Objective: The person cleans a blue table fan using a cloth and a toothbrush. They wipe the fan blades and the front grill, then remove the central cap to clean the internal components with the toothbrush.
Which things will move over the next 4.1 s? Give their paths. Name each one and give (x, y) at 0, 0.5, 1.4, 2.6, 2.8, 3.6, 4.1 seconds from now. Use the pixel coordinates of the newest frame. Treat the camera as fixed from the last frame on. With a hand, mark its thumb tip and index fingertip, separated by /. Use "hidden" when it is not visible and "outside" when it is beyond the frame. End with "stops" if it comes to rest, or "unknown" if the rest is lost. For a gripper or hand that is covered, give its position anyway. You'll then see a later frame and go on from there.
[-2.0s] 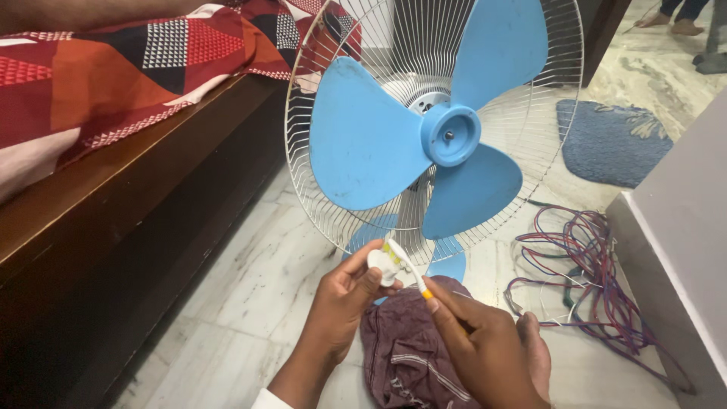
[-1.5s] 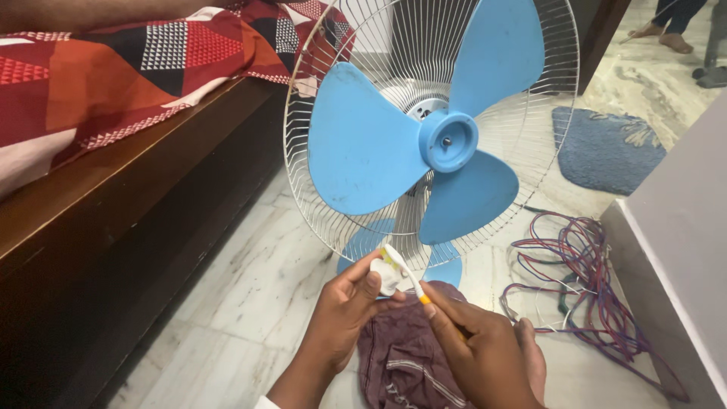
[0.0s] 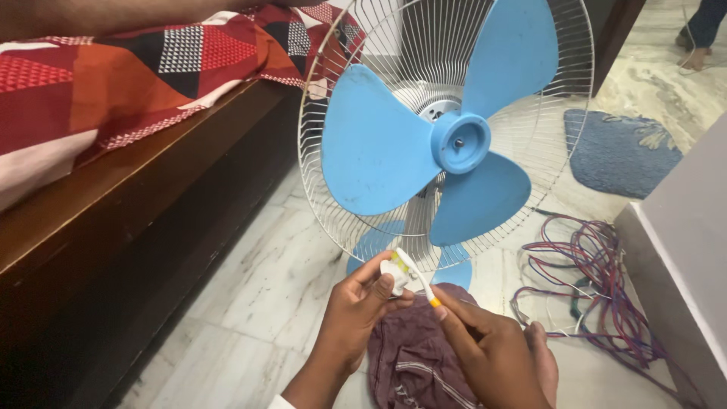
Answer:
white round fan cap: (395, 276) (390, 276) (382, 271) (386, 282) (386, 283) (380, 274) (388, 294)
white and orange toothbrush: (432, 298) (430, 298) (427, 303) (425, 309) stops
left hand: (389, 273)/(393, 256) (391, 277)/(386, 255) (399, 297)/(377, 249) (400, 297)/(379, 249) (402, 299)/(373, 244) (401, 285)/(371, 253) (365, 267)/(398, 266)
right hand: (438, 314)/(438, 291) (437, 314)/(437, 293) (437, 322)/(433, 299) (431, 323)/(428, 297) stops

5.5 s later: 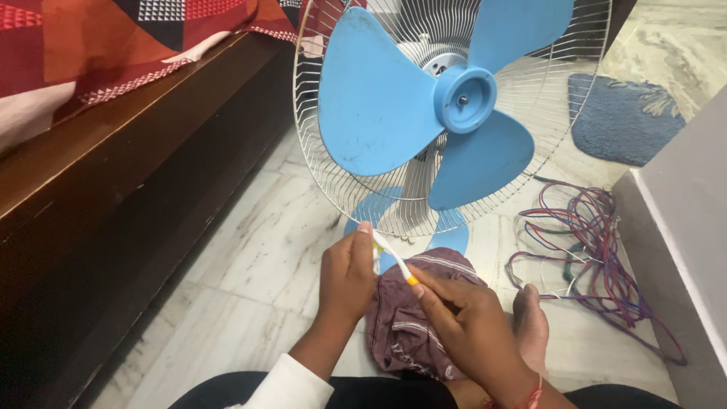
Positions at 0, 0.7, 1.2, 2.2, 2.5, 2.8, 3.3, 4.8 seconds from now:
white round fan cap: (376, 259) (359, 245) (357, 244) (351, 242) (359, 243) (353, 245) (368, 260) (356, 267)
left hand: (364, 226)/(374, 254) (376, 228)/(372, 237) (355, 227)/(368, 234) (332, 216)/(356, 233) (338, 218)/(364, 237) (333, 219)/(362, 240) (347, 226)/(369, 248) (364, 234)/(367, 266)
right hand: (417, 294)/(411, 268) (416, 298)/(406, 275) (412, 302)/(400, 273) (412, 303)/(399, 272) (409, 302)/(400, 271) (411, 303)/(401, 267) (417, 292)/(410, 255) (431, 299)/(423, 270)

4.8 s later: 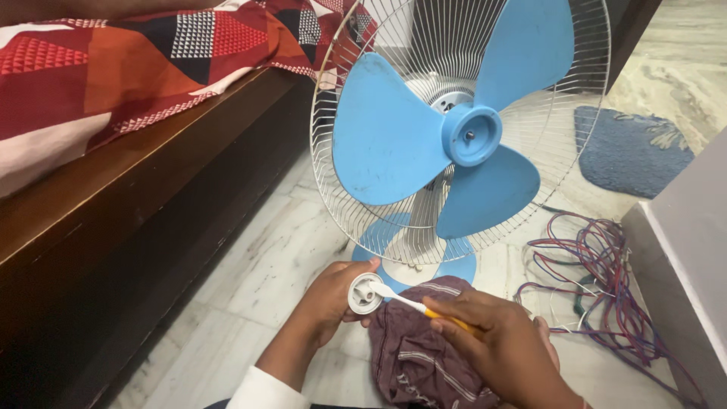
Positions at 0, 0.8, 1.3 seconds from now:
white and orange toothbrush: (425, 309) (421, 309) (411, 326)
left hand: (374, 261)/(376, 293) (361, 251)/(372, 279) (354, 252)/(366, 283)
right hand: (439, 328)/(431, 299) (436, 326)/(429, 301) (416, 339)/(418, 318)

